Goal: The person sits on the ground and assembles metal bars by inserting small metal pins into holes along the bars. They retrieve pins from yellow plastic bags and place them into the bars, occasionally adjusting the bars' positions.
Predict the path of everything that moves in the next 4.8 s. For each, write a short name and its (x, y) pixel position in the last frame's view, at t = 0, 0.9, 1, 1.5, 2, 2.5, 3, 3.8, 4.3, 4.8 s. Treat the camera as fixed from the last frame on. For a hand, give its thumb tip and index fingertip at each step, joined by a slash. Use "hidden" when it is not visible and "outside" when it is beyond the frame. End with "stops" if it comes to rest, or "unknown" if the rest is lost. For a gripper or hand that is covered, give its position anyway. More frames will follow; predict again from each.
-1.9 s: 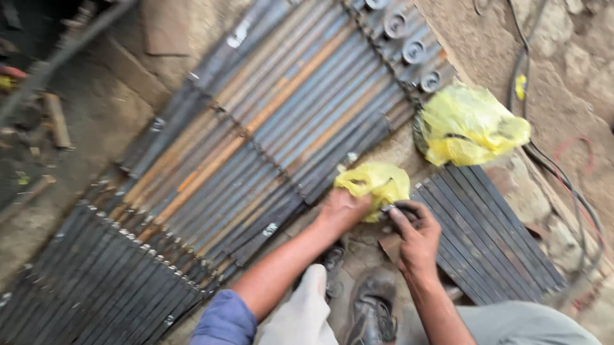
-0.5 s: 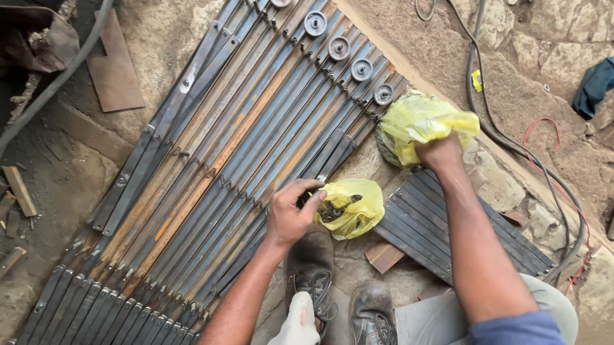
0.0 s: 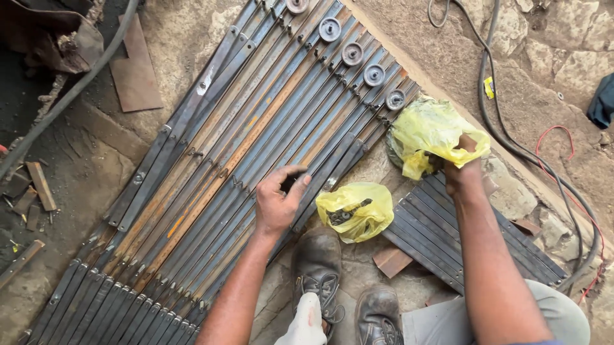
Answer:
large yellow plastic bag: (434, 136) (431, 148) stops
hinged pair of flat metal bars: (180, 132) (180, 132) (180, 132) (169, 146) (162, 139) (161, 144) (160, 141) (164, 141) (161, 140) (159, 146)
left hand: (307, 176)/(303, 167) (238, 60)/(225, 32) (236, 55)/(225, 25) (230, 43)/(236, 39) (229, 43)/(224, 35) (236, 51)/(234, 39) (237, 58)/(235, 40) (236, 57)/(231, 38) (235, 60)/(235, 38) (236, 60)/(238, 46)
right hand: (447, 140)/(440, 137) (492, 183)/(497, 178) (513, 181)/(511, 181) (311, 76)/(309, 61) (250, 66)/(241, 44) (253, 45)/(258, 40) (248, 45)/(250, 43) (248, 44)/(245, 47) (257, 74)/(257, 54) (252, 66)/(249, 59)

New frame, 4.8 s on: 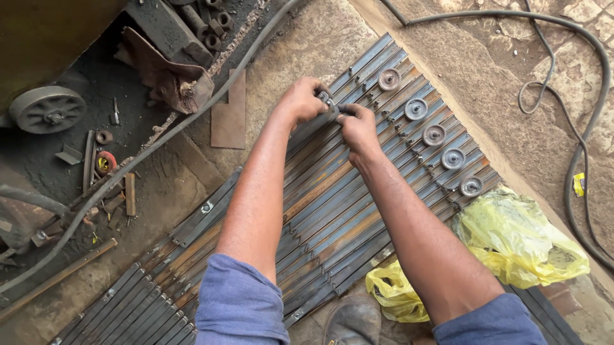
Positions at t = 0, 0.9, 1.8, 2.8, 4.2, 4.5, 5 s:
hinged pair of flat metal bars: (240, 179) (238, 176) (240, 175) (241, 172) (271, 167) stops
left hand: (325, 110)/(329, 96) (324, 106)/(330, 93) (326, 106)/(329, 90) (324, 106)/(327, 91) (297, 113)/(291, 89) (239, 183)/(230, 170) outside
right hand: (339, 116)/(336, 108) (350, 103)/(353, 98) (346, 109)/(338, 104) (345, 113)/(340, 94) (408, 186)/(406, 158) (508, 250)/(496, 228) outside/(555, 332)

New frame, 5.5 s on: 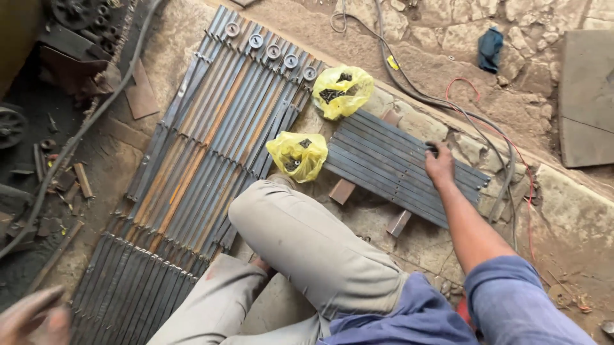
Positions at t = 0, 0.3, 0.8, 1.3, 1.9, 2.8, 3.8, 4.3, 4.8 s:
large yellow plastic bag: (342, 91) (342, 91) (342, 91) (342, 91) (342, 91) (346, 98) (337, 104) (343, 109) (363, 95)
left hand: (71, 290)/(59, 282) (172, 294)/(161, 277) (158, 269)/(150, 252) (223, 251)/(213, 231) (316, 196)/(310, 188) (304, 191)/(300, 187) (315, 175)/(312, 172) (322, 172)/(320, 170) (405, 154)/(399, 148)
right hand: (425, 150)/(426, 142) (414, 155)/(418, 144) (403, 172)/(405, 159) (400, 167)/(401, 153) (319, 190)/(307, 181) (353, 102)/(348, 97) (326, 104)/(329, 95) (344, 118)/(344, 114) (395, 154)/(398, 144)

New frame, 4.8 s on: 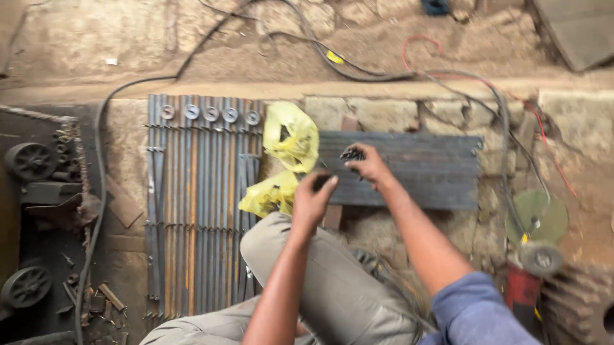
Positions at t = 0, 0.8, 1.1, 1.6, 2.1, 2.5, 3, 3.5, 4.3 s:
handful of small metal pins: (352, 154) (380, 175) (380, 175) (380, 175) (380, 175) (380, 175) (380, 175) (380, 175) (364, 176)
left hand: (334, 179)/(330, 174) (297, 156)/(283, 145) (329, 169)/(331, 156) (318, 171)/(317, 166) (299, 170)/(296, 166) (298, 170)/(294, 167) (290, 173)/(284, 170) (288, 203)/(285, 199) (352, 184)/(350, 177)
right hand: (346, 165)/(345, 154) (399, 164)/(398, 159) (393, 155)/(393, 149) (328, 149)/(323, 144) (310, 158)/(304, 153) (305, 159)/(302, 154) (308, 179)/(305, 173) (307, 176)/(313, 169) (365, 181)/(360, 167)

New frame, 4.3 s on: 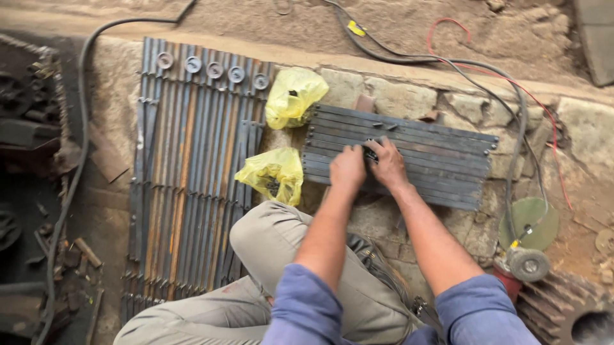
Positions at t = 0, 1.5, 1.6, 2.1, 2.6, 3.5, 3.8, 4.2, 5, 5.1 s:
left hand: (357, 161)/(356, 153) (303, 163)/(298, 159) (304, 162)/(298, 158) (304, 163)/(289, 166) (295, 177)/(289, 168) (297, 174)/(294, 166) stops
right hand: (371, 159)/(368, 143) (314, 155)/(315, 151) (312, 155)/(314, 150) (324, 158)/(320, 149) (308, 165)/(309, 159) (350, 166)/(349, 155) (325, 169)/(325, 167) (312, 175)/(304, 171) (314, 170)/(310, 166) (313, 169)/(309, 166)

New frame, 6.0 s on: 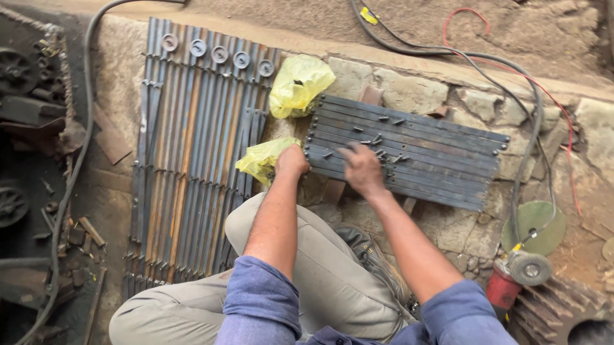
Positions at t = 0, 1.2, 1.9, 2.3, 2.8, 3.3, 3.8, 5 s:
left hand: (307, 167)/(299, 157) (317, 149)/(302, 149) (378, 141)/(366, 132) (393, 140)/(380, 131) (383, 149)/(370, 136) (371, 155)/(358, 144) (370, 156)/(358, 144) (371, 151)/(360, 139)
right hand: (348, 160)/(340, 149) (482, 185)/(489, 181) (455, 166)/(463, 158) (410, 142)/(407, 136) (465, 164)/(467, 160) (494, 145)/(496, 143) (498, 142)/(501, 147) (498, 146)/(501, 144)

